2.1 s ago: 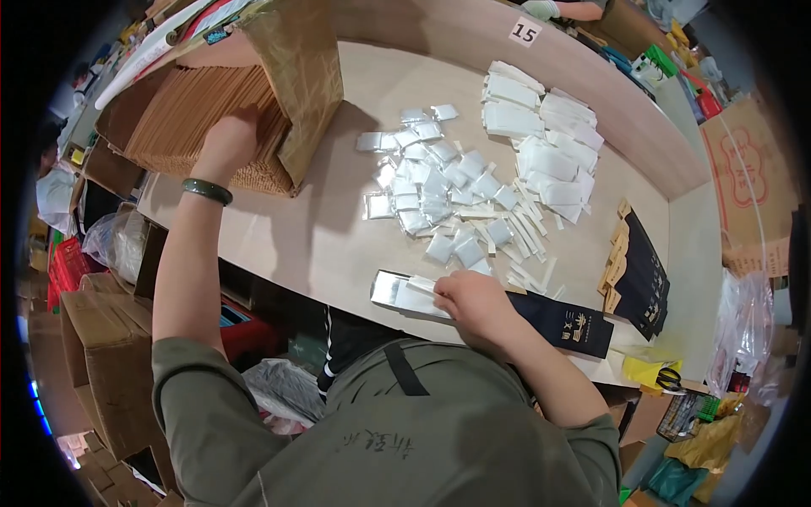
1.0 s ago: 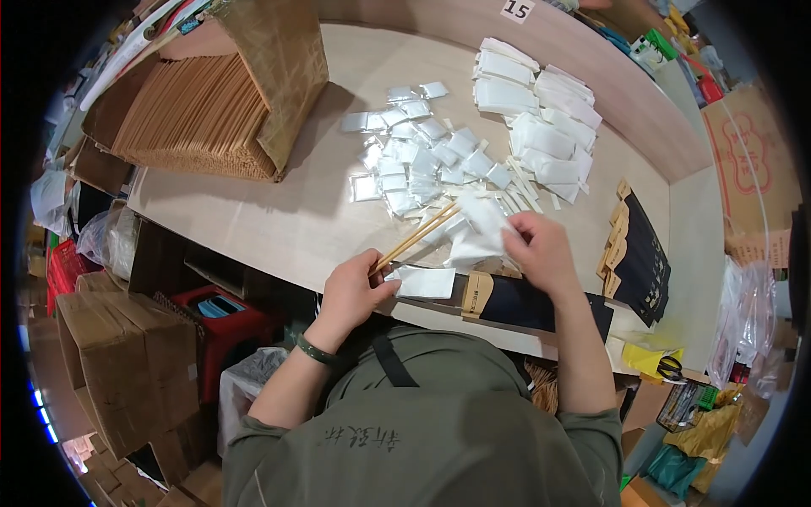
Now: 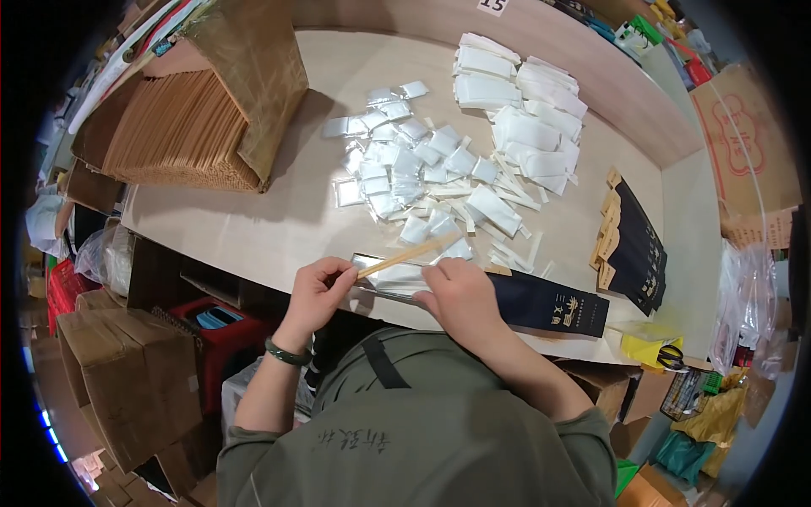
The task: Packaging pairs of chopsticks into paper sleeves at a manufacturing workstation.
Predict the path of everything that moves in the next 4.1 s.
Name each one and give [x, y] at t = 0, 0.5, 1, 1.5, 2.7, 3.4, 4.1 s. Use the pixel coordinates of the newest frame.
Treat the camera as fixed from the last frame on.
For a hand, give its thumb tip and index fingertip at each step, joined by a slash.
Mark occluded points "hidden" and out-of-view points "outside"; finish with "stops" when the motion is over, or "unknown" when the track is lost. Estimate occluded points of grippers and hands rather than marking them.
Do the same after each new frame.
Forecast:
metal scoop guide: [387, 278] [387, 278] [404, 290] [495, 305] [393, 277] stops
black paper sleeve: [539, 303] [518, 306] [552, 295] [633, 284] stops
black paper sleeve: hidden [594, 317] [594, 317] [570, 308] [521, 298] stops
pair of wooden chopsticks: [408, 255] [417, 276] hidden hidden hidden hidden hidden
folded white napkin: [494, 210] [494, 210] [494, 210] [494, 210] [494, 210] [494, 208] [401, 275]
left hand: [350, 271]/[350, 275] [397, 272]/[397, 261] [389, 308]/[396, 271] [451, 339]/[450, 316] outside [394, 262]/[395, 251] [214, 132]/[211, 128]
right hand: [424, 301]/[432, 284] [446, 316]/[456, 291] [464, 310]/[469, 304] [473, 312]/[490, 288] [535, 211]/[539, 211] [493, 228]/[496, 226] [405, 294]/[412, 291]

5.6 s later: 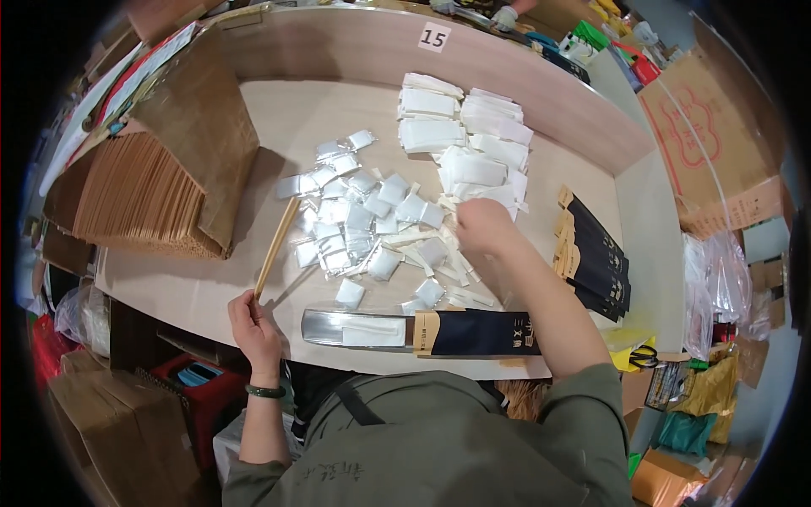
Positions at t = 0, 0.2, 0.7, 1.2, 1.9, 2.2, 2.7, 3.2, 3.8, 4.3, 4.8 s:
metal scoop guide: [357, 330] [357, 330] [357, 330] [357, 330] [357, 330] [357, 330] [357, 330] [378, 289] [402, 314] [367, 331] [367, 331]
black paper sleeve: [479, 332] [479, 332] [479, 332] [485, 334] [493, 336] [495, 332] [481, 334] [576, 285] [595, 303] stops
black paper sleeve: hidden hidden hidden hidden hidden hidden [563, 334] [563, 334] [520, 332] [492, 330] [492, 330]
pair of wooden chopsticks: [276, 247] [276, 247] [275, 242] hidden [357, 336] [343, 324] [391, 310] hidden hidden hidden hidden
left hand: [253, 304]/[252, 294] [253, 302]/[253, 294] [254, 299]/[253, 291] [118, 503]/[108, 495] [299, 363]/[296, 362] [293, 324]/[288, 323] [386, 319]/[385, 302] [356, 336]/[342, 313] [374, 345]/[364, 308] [358, 279]/[358, 242] [357, 239]/[359, 223]
right hand: [465, 230]/[468, 230] [473, 230]/[475, 233] [484, 241]/[488, 240] [239, 374]/[242, 373] [423, 344]/[433, 333] [428, 351]/[435, 332] [417, 351]/[418, 323] [503, 288]/[511, 281] [442, 329]/[455, 334] [407, 257]/[410, 255] [492, 216]/[491, 214]

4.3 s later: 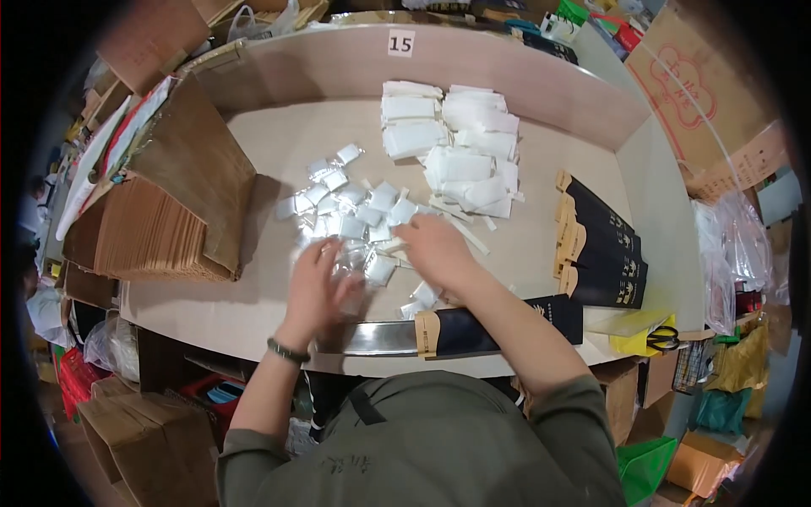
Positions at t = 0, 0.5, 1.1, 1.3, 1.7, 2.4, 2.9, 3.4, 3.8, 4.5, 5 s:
folded white napkin: hidden [478, 198] [482, 234] [380, 307] [358, 328] [373, 328] stops
bunch of white napkins: [469, 179] [469, 179] [469, 179] [469, 179] [469, 179] [459, 168] [434, 201] [461, 171] [456, 177] stops
small clear plastic packet: hidden hidden [347, 308] [367, 337] hidden hidden hidden hidden hidden hidden hidden
left hand: [358, 287]/[353, 252] [354, 250]/[354, 235] [345, 320]/[347, 313] [347, 339]/[344, 324] [327, 330]/[321, 310] [441, 240]/[454, 219] [448, 255]/[465, 237] [443, 187]/[444, 181] [452, 209]/[466, 199] [185, 206]/[179, 210] [166, 239]/[165, 229]
right hand: [403, 261]/[406, 259] [485, 210]/[483, 208] [483, 263]/[487, 259] [406, 335]/[412, 329] [375, 339]/[375, 328] [480, 166]/[480, 160] [452, 205]/[454, 191] [469, 238]/[473, 219] [471, 286]/[469, 269] [479, 278]/[468, 260] [412, 357]/[396, 335]

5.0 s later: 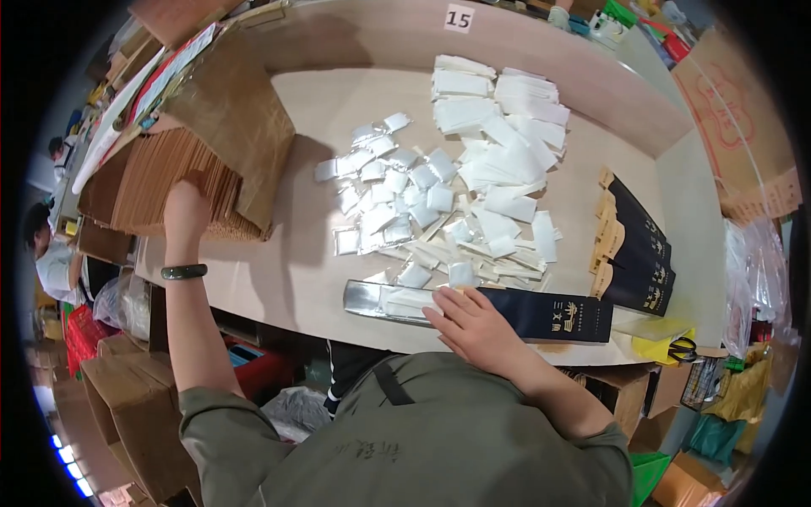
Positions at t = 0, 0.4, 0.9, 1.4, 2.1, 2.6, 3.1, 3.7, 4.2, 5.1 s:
metal scoop guide: [390, 303] [390, 303] [390, 303] [406, 308] [455, 270] [383, 327] [406, 314] [392, 303] stops
black paper sleeve: [532, 316] [532, 317] [528, 318] [554, 294] [632, 289] stops
black paper sleeve: hidden hidden [601, 321] [601, 321] [560, 315] [516, 318] [535, 306] [520, 308] stops
pair of wooden chopsticks: hidden [389, 317] [423, 292] hidden hidden hidden hidden hidden hidden hidden
folded white napkin: hidden hidden hidden hidden hidden hidden hidden hidden [498, 227] [401, 309]
small clear plastic packet: hidden hidden hidden hidden hidden [415, 263] [415, 263] [387, 246] [406, 302] hidden
left hand: [195, 192]/[195, 182] [317, 307]/[318, 306] [406, 289]/[406, 281] [393, 320]/[389, 294] [436, 311]/[420, 294] [419, 352]/[427, 307] [422, 341]/[420, 293] [381, 252]/[377, 245] [241, 198]/[238, 189] [238, 280]/[241, 275]
right hand: [443, 336]/[432, 311] [460, 338]/[468, 319] [457, 337]/[468, 314] [476, 310]/[482, 303] [484, 313]/[499, 312] [440, 320]/[449, 322] [453, 309]/[459, 312] [482, 245]/[486, 240] [504, 228]/[506, 228] [420, 310]/[425, 305]

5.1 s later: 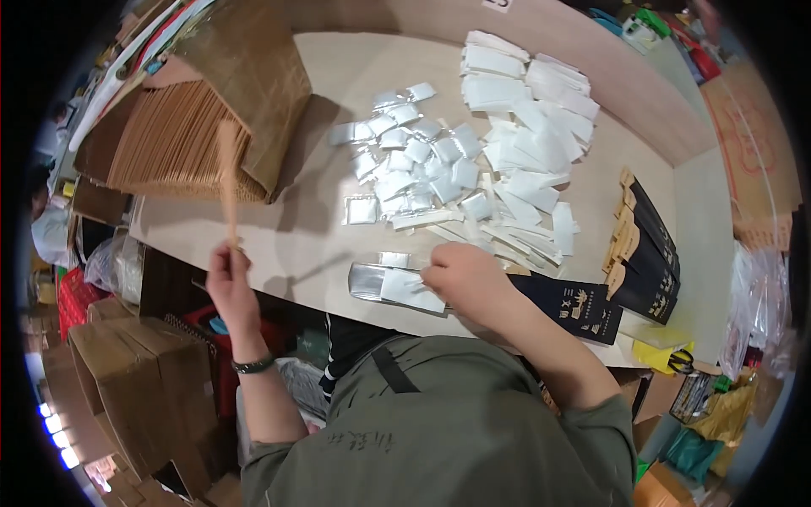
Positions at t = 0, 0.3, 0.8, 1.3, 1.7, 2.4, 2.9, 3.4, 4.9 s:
metal scoop guide: [390, 285] [390, 285] [390, 285] [429, 277] [524, 344] [429, 306] [422, 295] [415, 291] [405, 286]
black paper sleeve: [539, 302] [536, 303] [527, 317] [573, 285] [643, 294] stops
black paper sleeve: [608, 327] [608, 327] [608, 327] [608, 327] [573, 319] [552, 309] [525, 304] [525, 304] [553, 307]
pair of wooden chopsticks: [229, 184] [396, 259] [424, 282] hidden hidden hidden hidden hidden hidden
folded white napkin: hidden hidden hidden hidden hidden hidden hidden [526, 194] [426, 294]
small clear plastic packet: hidden hidden hidden hidden hidden [472, 261] [471, 241] [424, 291] hidden
left hand: [236, 248]/[239, 242] [332, 276]/[332, 277] [409, 270]/[408, 262] [427, 296]/[429, 261] [477, 362]/[485, 330] [420, 331]/[427, 279] [464, 247]/[468, 225] [409, 289]/[404, 271] [221, 151]/[213, 152]
right hand: [430, 292]/[436, 287] [423, 303]/[429, 285] [451, 318]/[459, 290] [503, 293]/[506, 286] [493, 325]/[502, 290] [478, 298]/[484, 299] [498, 245]/[504, 244] [536, 201]/[539, 199] [474, 312]/[477, 303]

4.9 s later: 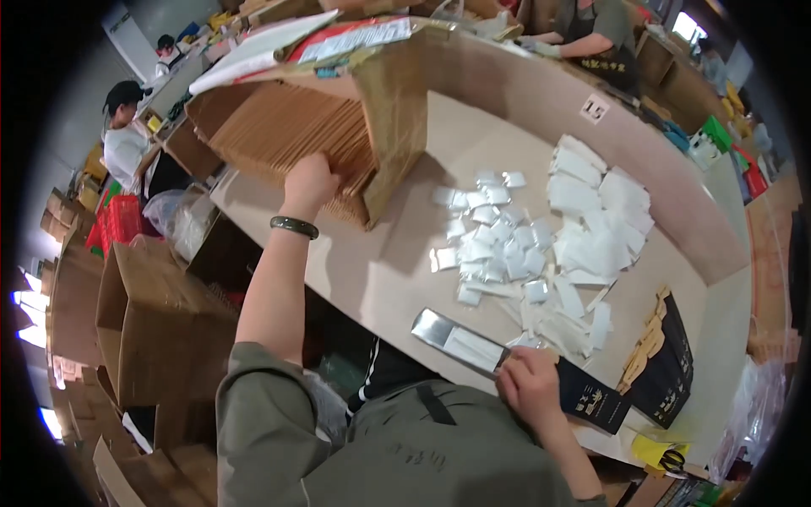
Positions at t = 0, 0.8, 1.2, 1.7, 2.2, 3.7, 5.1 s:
metal scoop guide: [459, 342] [459, 342] [459, 342] [459, 342] [481, 350] [460, 351] [460, 351]
black paper sleeve: [570, 388] [562, 387] [558, 388] [557, 387] [608, 366] [655, 395] [655, 395]
pair of wooden chopsticks: hidden [437, 338] [480, 355] hidden hidden hidden hidden
folded white napkin: [599, 324] [599, 324] [599, 324] [599, 324] [599, 324] [599, 324] [614, 316]
left hand: [331, 173]/[322, 171] [379, 310]/[384, 310] [470, 359]/[474, 352] [475, 361]/[486, 342] [442, 358]/[437, 333] [454, 307]/[454, 269] [399, 279]/[390, 269]
right hand: [505, 376]/[509, 369] [492, 393]/[504, 378] [484, 386]/[499, 369] [483, 382]/[493, 358] [534, 363]/[539, 358] [508, 333]/[519, 334] [608, 335]/[611, 335]

